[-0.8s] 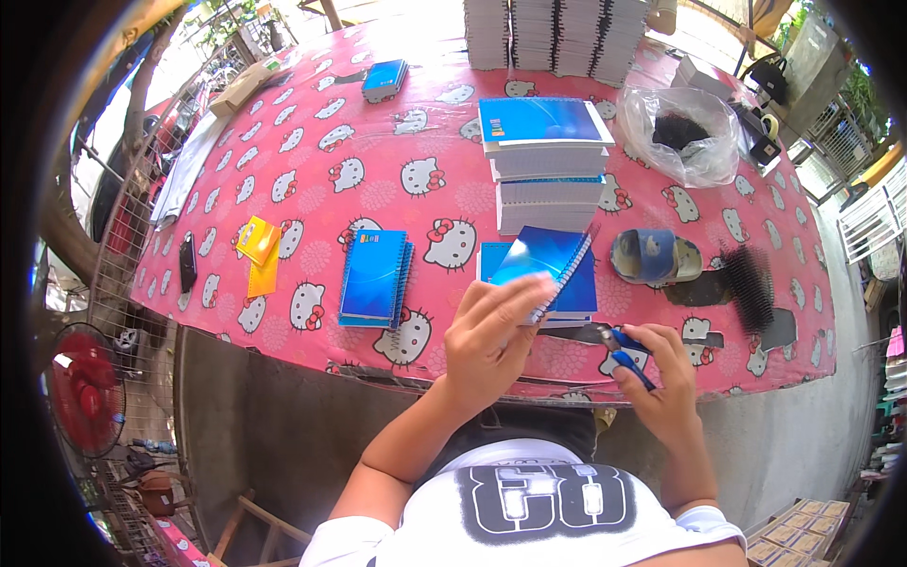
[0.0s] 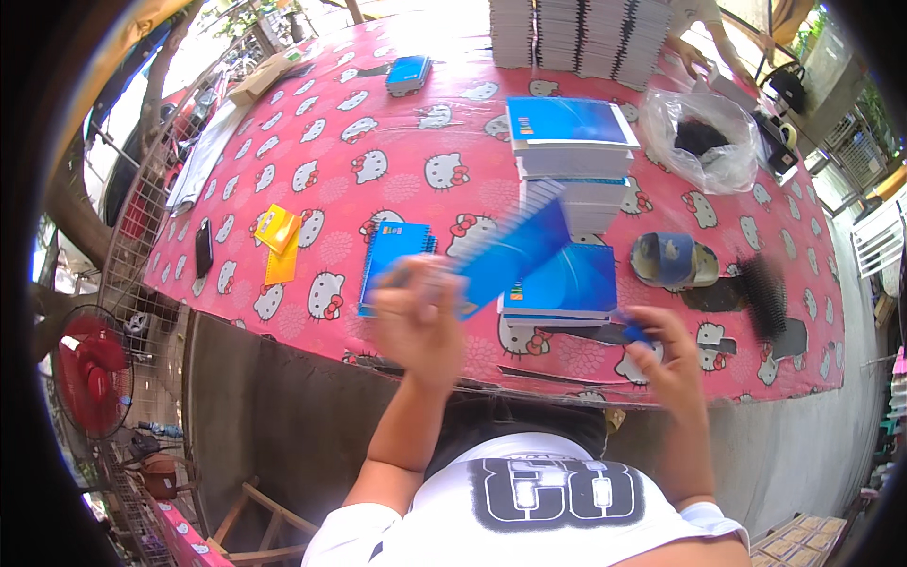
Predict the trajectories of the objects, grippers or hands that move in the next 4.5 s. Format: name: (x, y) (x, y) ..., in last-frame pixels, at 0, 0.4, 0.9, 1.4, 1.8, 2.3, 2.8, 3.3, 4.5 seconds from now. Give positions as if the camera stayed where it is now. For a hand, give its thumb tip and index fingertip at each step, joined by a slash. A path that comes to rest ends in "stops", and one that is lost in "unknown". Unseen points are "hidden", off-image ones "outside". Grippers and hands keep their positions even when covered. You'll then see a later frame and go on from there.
blue spiral notebook: (506, 252) (396, 261) (405, 255) (391, 262) stops
blue spiral notebook: (561, 279) (561, 279) (551, 269) (539, 266) (574, 263) (572, 267) (581, 258) (564, 262) (567, 258)
blue-handled pliers: (633, 333) hidden hidden hidden hidden (674, 338) stops
left hand: (447, 278)/(436, 291) (361, 285)/(358, 287) (387, 267)/(375, 261) (375, 267)/(347, 259) (544, 254)/(526, 208) (571, 265)/(572, 234) (580, 254)/(575, 244) (597, 273)/(587, 249) (598, 270)/(592, 245)
right hand: (633, 347)/(635, 318) (619, 320)/(618, 291) (530, 289)/(515, 274) (549, 258)/(538, 241) (586, 303)/(581, 270) (586, 286)/(608, 261) (734, 288)/(740, 286) (665, 286)/(666, 263) (635, 277)/(635, 255)

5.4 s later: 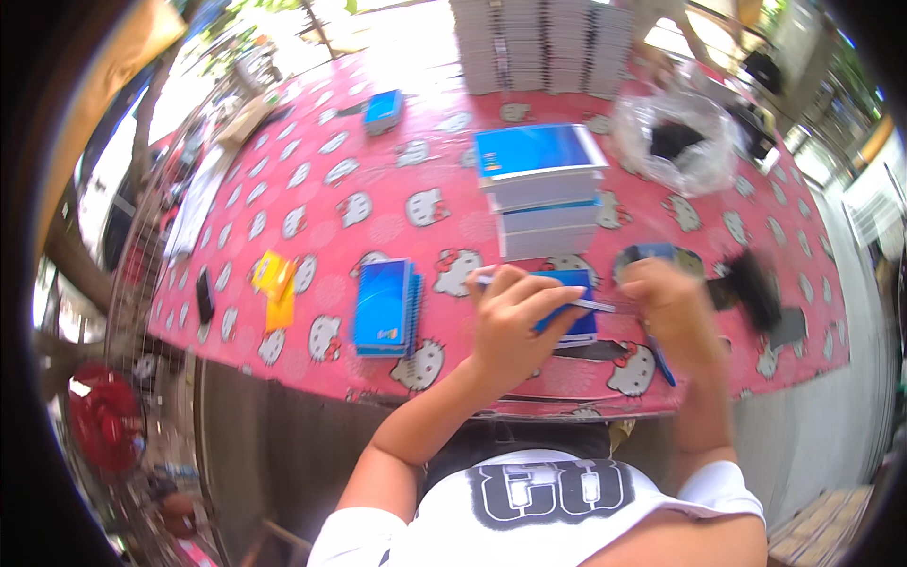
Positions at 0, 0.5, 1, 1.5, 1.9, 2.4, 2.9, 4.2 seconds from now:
blue spiral notebook: (553, 301) (559, 301) (576, 299) (563, 305) (562, 298) (546, 296) (544, 297) (395, 304)
blue-handled pliers: (660, 357) (660, 357) (660, 357) (660, 357) (660, 357) (663, 338) (586, 368) (675, 347)
blue slide sandal: (658, 262) (717, 230) (690, 272) (590, 244) (688, 214) (671, 269) stops
black spiral binding coil: (592, 303) (602, 305) (600, 291) (590, 297) (569, 277) (582, 300) (580, 299) hidden
left hand: (580, 312)/(577, 291) (585, 311)/(573, 291) (579, 298)/(565, 268) (525, 287)/(517, 254) (524, 290)/(519, 262) (565, 349)/(556, 340) (560, 342)/(558, 338) (437, 273)/(422, 236)
right hand: (645, 285)/(641, 279) (677, 264)/(684, 235) (646, 266)/(653, 240) (613, 261)/(615, 229) (685, 252)/(692, 226) (656, 351)/(675, 322) (589, 392)/(592, 356) (517, 338)/(503, 329)

